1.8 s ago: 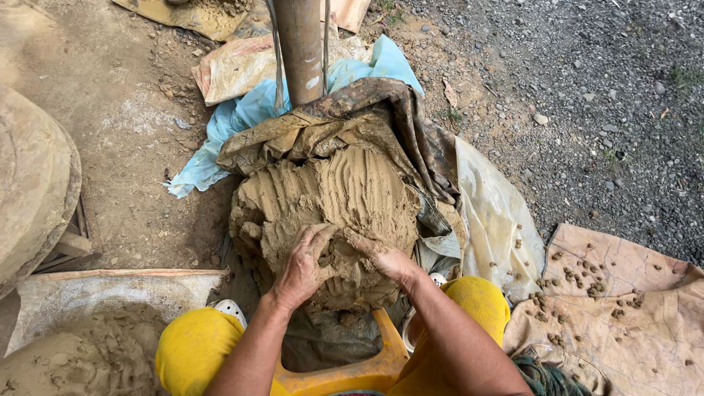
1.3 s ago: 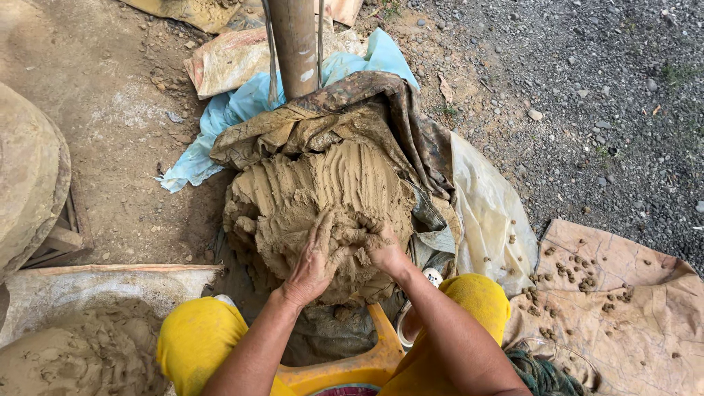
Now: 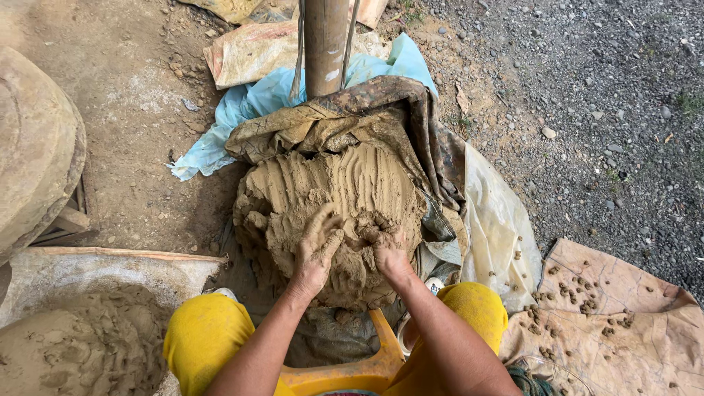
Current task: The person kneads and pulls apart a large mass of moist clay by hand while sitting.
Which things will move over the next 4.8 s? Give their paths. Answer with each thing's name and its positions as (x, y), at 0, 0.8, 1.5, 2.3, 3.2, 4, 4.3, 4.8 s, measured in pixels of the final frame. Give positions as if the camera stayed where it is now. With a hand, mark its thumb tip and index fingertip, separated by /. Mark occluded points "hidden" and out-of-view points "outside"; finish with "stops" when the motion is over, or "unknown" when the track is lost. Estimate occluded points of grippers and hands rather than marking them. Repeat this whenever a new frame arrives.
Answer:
left hand: (342, 233)/(331, 202) (340, 235)/(322, 201) (352, 248)/(346, 210) (349, 250)/(349, 224) (362, 243)/(351, 213) (351, 238)/(353, 214) (353, 245)/(363, 220) (353, 251)/(352, 218)
right hand: (377, 241)/(371, 232) (378, 237)/(366, 219) (381, 251)/(372, 223) (380, 250)/(372, 224) (376, 247)/(373, 221) (379, 241)/(373, 225) (385, 241)/(372, 226) (391, 247)/(388, 222)

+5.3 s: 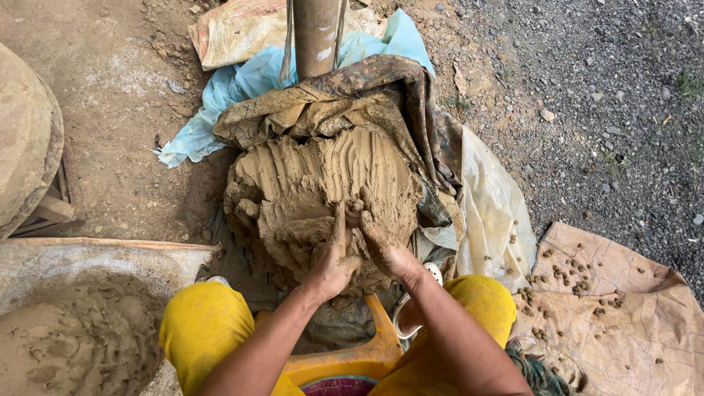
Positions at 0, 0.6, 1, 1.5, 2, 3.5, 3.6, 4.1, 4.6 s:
left hand: (353, 259)/(335, 206) (350, 240)/(346, 208) (348, 236)/(340, 209) (336, 237)/(332, 198) (340, 229)/(331, 198) (357, 238)/(338, 206) (350, 230)/(334, 204) (369, 259)/(344, 213) (336, 234)/(330, 207)
right hand: (369, 230)/(355, 211) (366, 229)/(372, 213) (357, 244)/(355, 219) (363, 226)/(349, 210) (372, 233)/(387, 196) (364, 229)/(365, 212) (368, 226)/(357, 218) (378, 212)/(351, 211) (369, 232)/(372, 213)

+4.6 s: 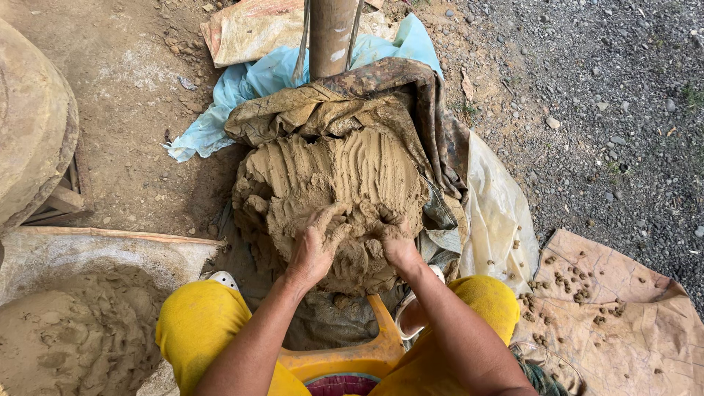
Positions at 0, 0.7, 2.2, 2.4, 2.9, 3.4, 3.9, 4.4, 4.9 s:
left hand: (345, 232)/(340, 205) (352, 244)/(344, 208) (336, 240)/(341, 210) (337, 231)/(337, 215) (340, 233)/(334, 201) (331, 218)/(338, 206) (304, 214)/(348, 194) (338, 227)/(342, 219) (307, 211)/(324, 205)
right hand: (376, 232)/(379, 214) (378, 244)/(365, 228) (375, 225)/(363, 216) (370, 230)/(360, 225) (377, 229)/(371, 215) (373, 242)/(363, 209) (371, 222)/(362, 197) (415, 201)/(396, 199) (404, 215)/(373, 217)

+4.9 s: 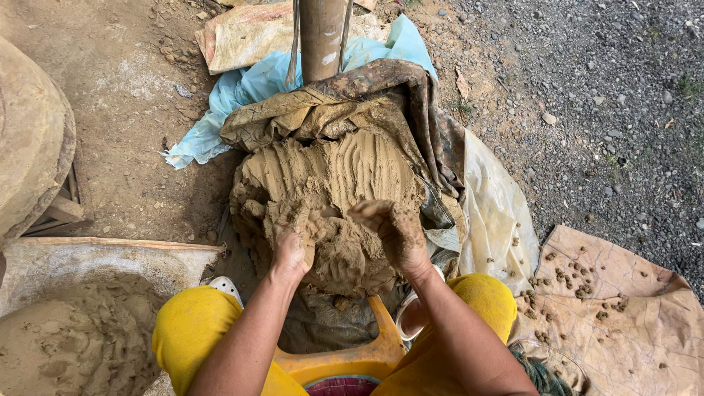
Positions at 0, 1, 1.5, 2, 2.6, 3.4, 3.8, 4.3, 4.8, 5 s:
left hand: (302, 216)/(319, 209) (334, 232)/(337, 225) (338, 231)/(340, 222) (327, 235)/(324, 229) (275, 226)/(265, 203) (336, 270)/(321, 222) (314, 263)/(320, 245) (315, 250)/(330, 195) (310, 223)/(319, 187) (327, 219)/(316, 190)
right hand: (396, 215)/(367, 218) (395, 209)/(389, 209) (376, 220)/(358, 222) (355, 245)/(343, 238) (391, 236)/(413, 182) (349, 264)/(350, 239) (350, 280)/(354, 249) (366, 243)/(366, 203) (358, 215)/(360, 183) (355, 202)/(354, 189)

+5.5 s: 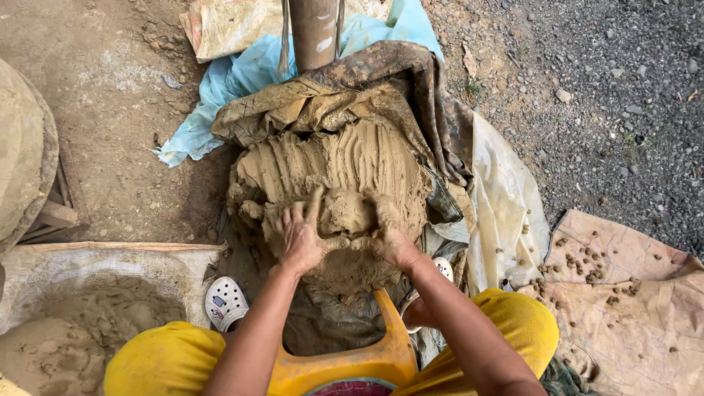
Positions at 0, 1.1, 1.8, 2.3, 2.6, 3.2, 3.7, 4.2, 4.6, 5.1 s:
left hand: (323, 239)/(316, 192) (328, 227)/(314, 208) (348, 282)/(311, 223) (315, 200)/(311, 200) (328, 214)/(311, 181) (329, 213)/(313, 186) (334, 203)/(316, 196) (319, 189)/(315, 173) (321, 197)/(316, 193) (333, 205)/(314, 199)
right hand: (359, 231)/(357, 197) (381, 242)/(381, 199) (349, 267)/(361, 219) (360, 216)/(364, 183) (372, 213)/(374, 212) (372, 206)/(361, 179) (325, 259)/(340, 228) (322, 248)/(332, 220) (336, 272)/(345, 256) (338, 286)/(337, 253)

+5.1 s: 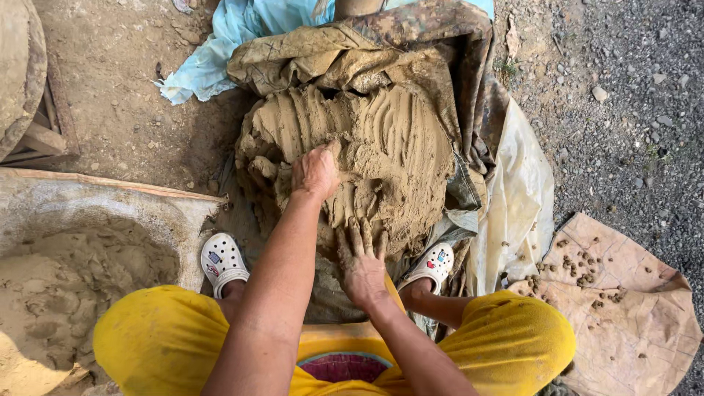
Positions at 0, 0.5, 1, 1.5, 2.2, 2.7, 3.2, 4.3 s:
left hand: (345, 182)/(325, 173) (339, 178)/(330, 154) (351, 185)/(328, 150) (330, 168)/(324, 167) (334, 177)/(323, 167) (325, 169)/(323, 165) (325, 164)/(325, 162) (319, 168)/(319, 147)
right hand: (340, 268)/(342, 234) (339, 259)/(341, 228) (345, 259)/(344, 229) (338, 262)/(338, 240) (403, 191)/(405, 168) (381, 230)/(383, 204) (379, 215)/(387, 191) (384, 146)/(393, 120)

